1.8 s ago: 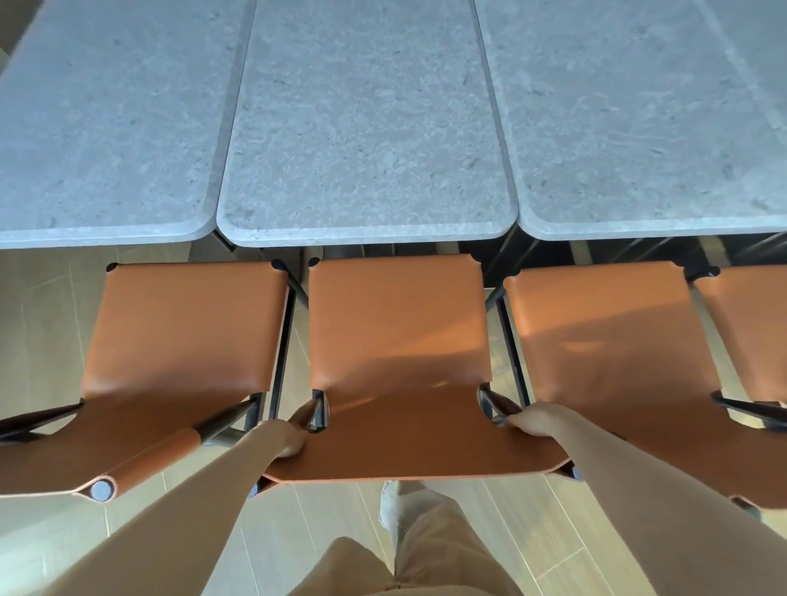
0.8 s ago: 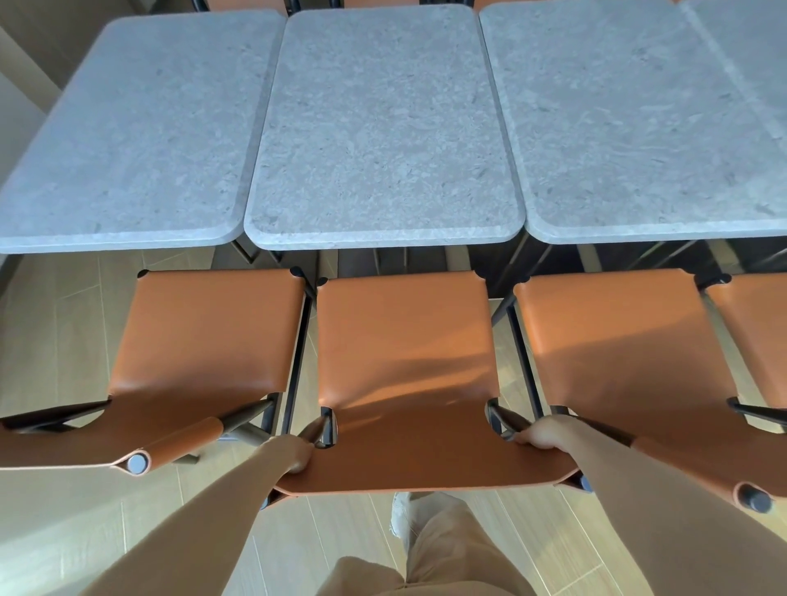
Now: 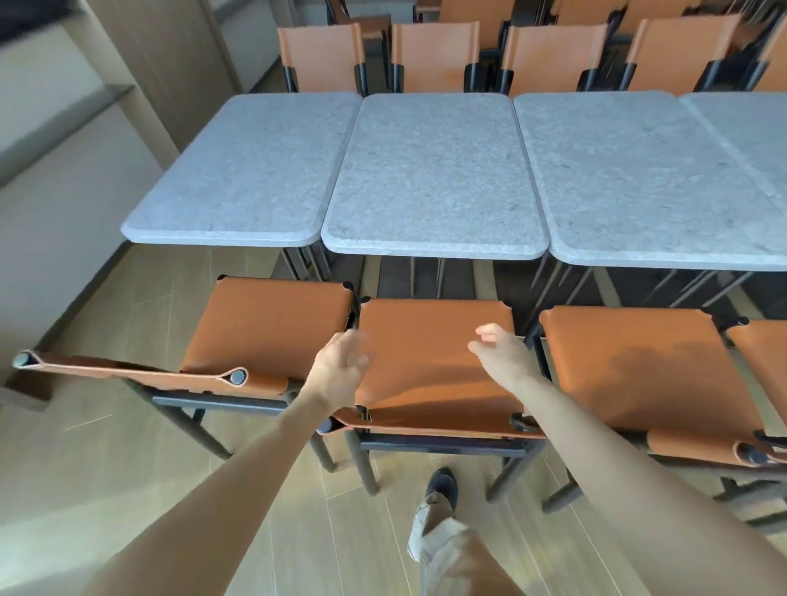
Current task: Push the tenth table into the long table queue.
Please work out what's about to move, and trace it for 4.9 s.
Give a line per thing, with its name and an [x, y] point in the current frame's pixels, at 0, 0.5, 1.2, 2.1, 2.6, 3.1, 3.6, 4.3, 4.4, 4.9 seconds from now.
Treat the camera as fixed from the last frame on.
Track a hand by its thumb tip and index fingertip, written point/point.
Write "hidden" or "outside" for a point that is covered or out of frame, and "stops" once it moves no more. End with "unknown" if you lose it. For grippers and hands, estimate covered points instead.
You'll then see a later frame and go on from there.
left hand: [365, 357]/[372, 340] [145, 524]/[128, 442] outside outside outside outside [133, 193]/[136, 173] [216, 242]/[216, 205] [213, 252]/[213, 206] [185, 243]/[211, 212]
right hand: [473, 342]/[476, 332] [335, 484]/[334, 393] outside outside outside outside [175, 201]/[177, 173] [261, 261]/[274, 220] [271, 260]/[276, 220] [288, 250]/[282, 216]

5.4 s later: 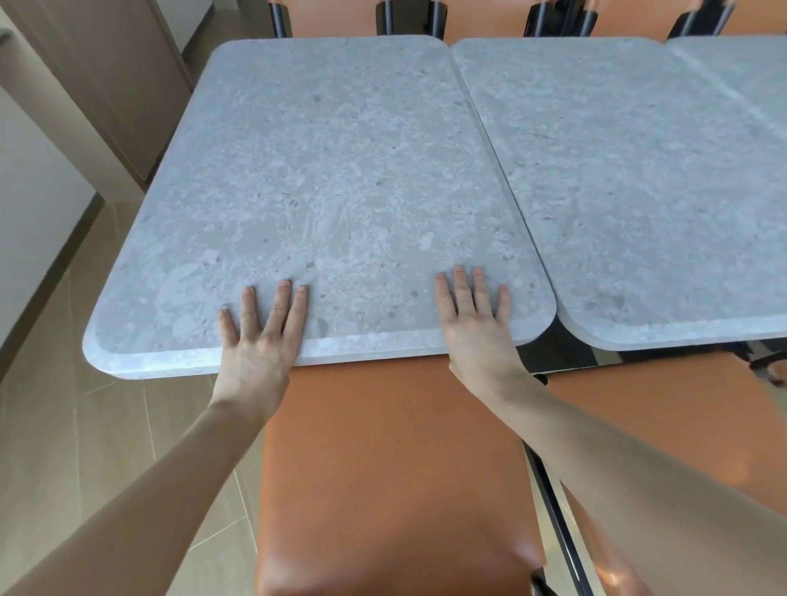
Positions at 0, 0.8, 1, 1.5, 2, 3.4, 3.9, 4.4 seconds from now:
left hand: [261, 377]/[290, 290] [255, 376]/[286, 298] [253, 387]/[285, 310] [288, 416]/[287, 326] [324, 288]/[296, 297] [529, 257]/[555, 240] stops
right hand: [461, 350]/[446, 270] [481, 348]/[450, 272] [480, 360]/[452, 283] [483, 362]/[453, 281] [465, 297]/[455, 293] unknown

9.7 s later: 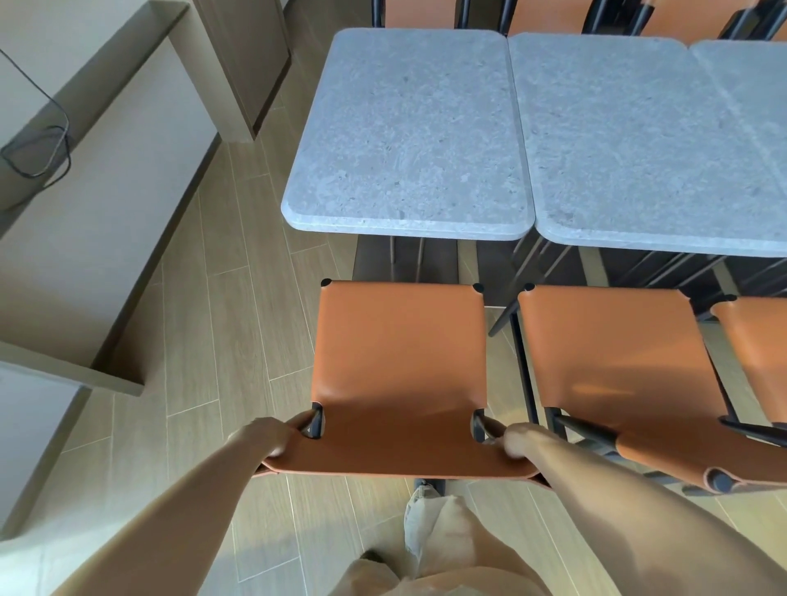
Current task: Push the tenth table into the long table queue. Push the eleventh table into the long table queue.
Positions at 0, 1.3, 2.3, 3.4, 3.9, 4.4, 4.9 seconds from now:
orange leather chair with black frame: [398, 383] [395, 366] stops
left hand: [297, 444]/[279, 462] outside/[18, 530] outside outside outside outside outside
right hand: [507, 445]/[511, 440] [199, 595]/[188, 489] outside outside outside outside outside

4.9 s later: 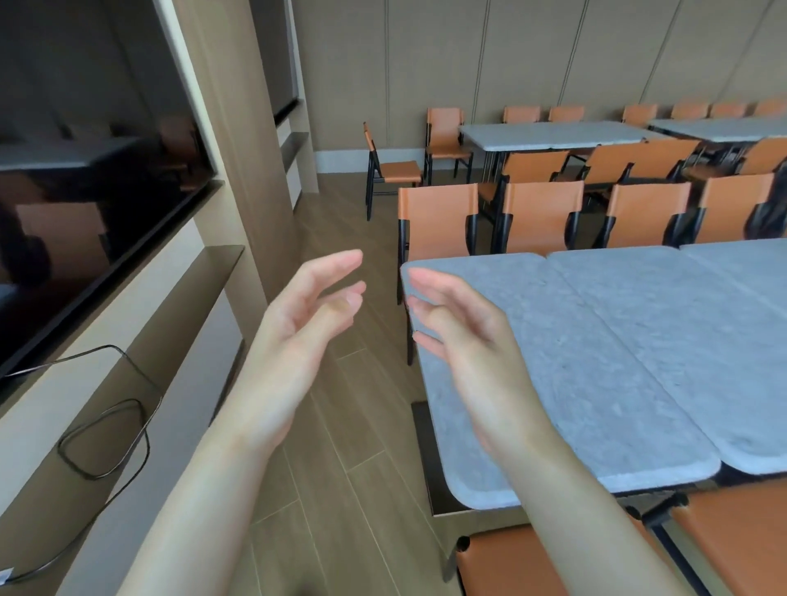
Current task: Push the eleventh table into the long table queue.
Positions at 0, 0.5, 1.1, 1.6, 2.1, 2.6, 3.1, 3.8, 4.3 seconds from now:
left hand: [349, 297]/[364, 253] [341, 178]/[356, 155] [301, 147]/[319, 136] [334, 119]/[343, 109] [355, 110]/[363, 101] [338, 100]/[347, 96] [321, 90]/[330, 86] [345, 79]/[349, 76] [354, 80]/[360, 79]
right hand: [418, 305]/[405, 268] [371, 182]/[366, 159] [337, 152]/[335, 137] [358, 115]/[353, 105] [382, 107]/[376, 99] [357, 99]/[353, 92] [337, 90]/[334, 82] [357, 82]/[354, 76] [368, 82]/[365, 78]

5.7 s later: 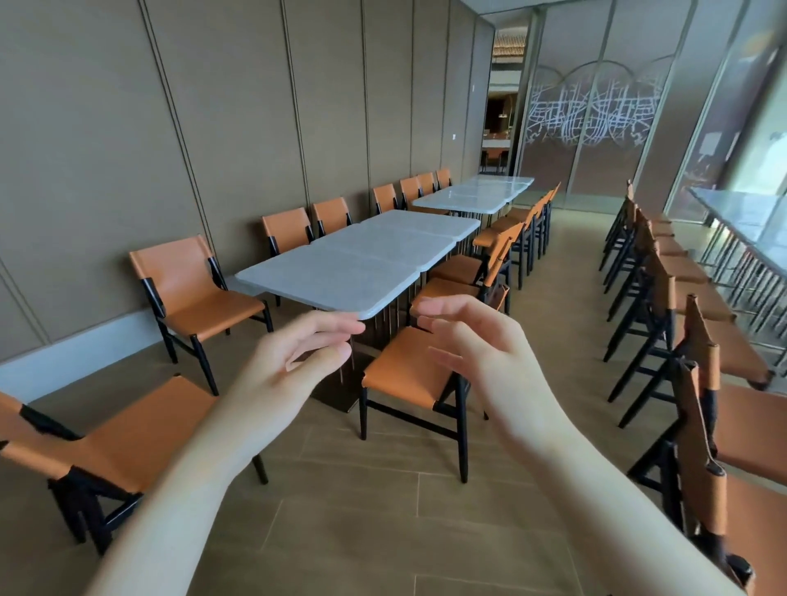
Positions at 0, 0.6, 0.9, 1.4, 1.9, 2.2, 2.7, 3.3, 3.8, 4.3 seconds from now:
left hand: [352, 347]/[373, 332] [397, 242]/[403, 236] [389, 221]/[397, 216] [388, 210]/[394, 208] [452, 209]/[458, 207] [489, 206]/[494, 204] [503, 194]/[508, 192] [485, 205]/[489, 202] [460, 219]/[462, 218] [420, 271]/[406, 264]
right hand: [437, 324]/[415, 316] [435, 242]/[425, 230] [424, 226]/[415, 216] [410, 213]/[403, 209] [474, 209]/[466, 205] [506, 204]/[499, 201] [512, 197]/[507, 192] [500, 193]/[496, 191] [472, 208]/[468, 206] [432, 261]/[425, 258]

